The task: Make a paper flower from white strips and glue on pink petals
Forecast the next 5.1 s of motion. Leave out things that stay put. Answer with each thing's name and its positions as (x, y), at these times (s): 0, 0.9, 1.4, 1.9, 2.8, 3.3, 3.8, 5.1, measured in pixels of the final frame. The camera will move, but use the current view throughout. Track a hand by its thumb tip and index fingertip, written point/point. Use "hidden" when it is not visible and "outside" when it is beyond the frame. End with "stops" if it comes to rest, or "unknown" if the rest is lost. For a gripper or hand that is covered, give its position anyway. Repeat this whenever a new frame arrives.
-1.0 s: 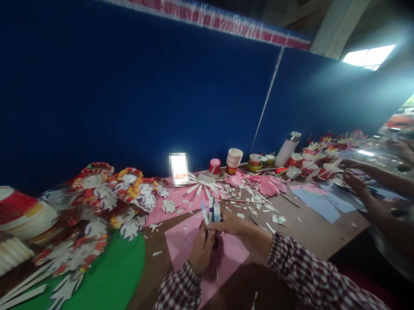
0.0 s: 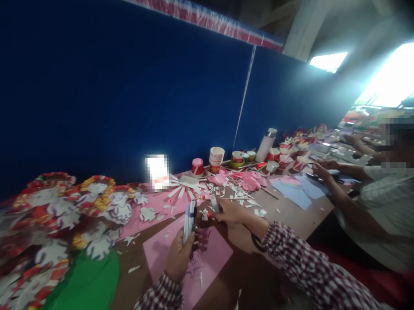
bunch of white marker pens: (190, 222) (206, 228) (207, 227) (207, 227) (204, 233) stops
glue tube with green cap: (215, 205) (215, 195) (217, 191) stops
left hand: (197, 231)/(197, 230) (204, 246)/(208, 240) (204, 245)/(208, 238) (205, 244)/(208, 240) (208, 239)/(209, 242) stops
right hand: (214, 212)/(216, 205) (217, 182)/(217, 180) unknown

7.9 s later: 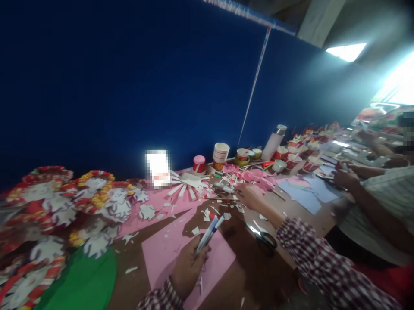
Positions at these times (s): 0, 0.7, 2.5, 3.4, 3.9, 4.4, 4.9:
bunch of white marker pens: (208, 235) (185, 223) (196, 229) (222, 142) stops
left hand: (207, 245)/(211, 248) (191, 231)/(193, 228) (204, 241)/(198, 224) stops
right hand: (236, 193)/(234, 193) (202, 222)/(202, 223) (186, 236)/(191, 239) (218, 145)/(222, 146) (227, 141)/(223, 140) (233, 179)/(229, 178) (222, 173)/(223, 173)

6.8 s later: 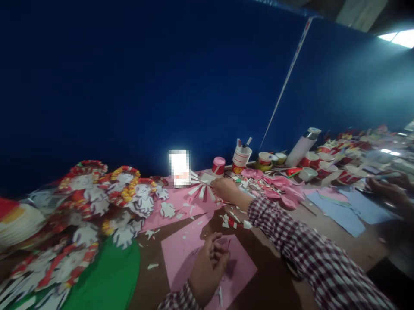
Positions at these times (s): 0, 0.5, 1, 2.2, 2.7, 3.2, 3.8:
black-handled scissors: (289, 263) (289, 263) (289, 263) (289, 263) (289, 263) (289, 245) (271, 253)
fan of white paper strips: (204, 183) (200, 186) (196, 188) (205, 187) stops
left hand: (229, 252)/(223, 236) (226, 254)/(223, 237) (227, 255)/(227, 242) outside outside outside outside
right hand: (216, 187)/(215, 187) (201, 184)/(203, 184) (199, 188)/(199, 192) (264, 251)/(255, 239) (243, 225)/(239, 218) (289, 248)/(280, 239) (269, 257)/(264, 248)

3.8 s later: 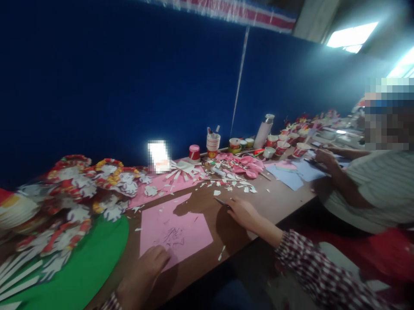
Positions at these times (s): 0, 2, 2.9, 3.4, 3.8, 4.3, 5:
scribbled pink paper sheet: (173, 232) (173, 232) (185, 230) (198, 230) (201, 228) (203, 227) (213, 223)
black-handled scissors: (228, 205) (239, 191) stops
left hand: (158, 262)/(171, 266) (178, 247)/(183, 235) (162, 248)/(162, 233) (172, 238)/(175, 224) (164, 193)/(161, 190) (164, 213)/(164, 203) (131, 288)/(139, 278)
right hand: (229, 210)/(227, 206) (248, 168)/(248, 166) (205, 230)/(198, 218) (216, 222)/(212, 218) (208, 227)/(199, 217) (208, 219)/(201, 213) (221, 246)/(214, 238)

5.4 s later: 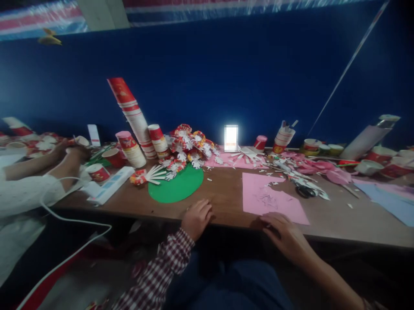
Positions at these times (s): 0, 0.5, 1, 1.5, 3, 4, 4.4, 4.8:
left hand: (211, 210)/(213, 207) (233, 257)/(233, 259) (241, 264)/(233, 258) (225, 213)/(222, 213) (230, 166)/(232, 161) stops
right hand: (266, 226)/(260, 217) (217, 238)/(208, 239) (228, 209)/(231, 214) (236, 187)/(253, 196) unknown

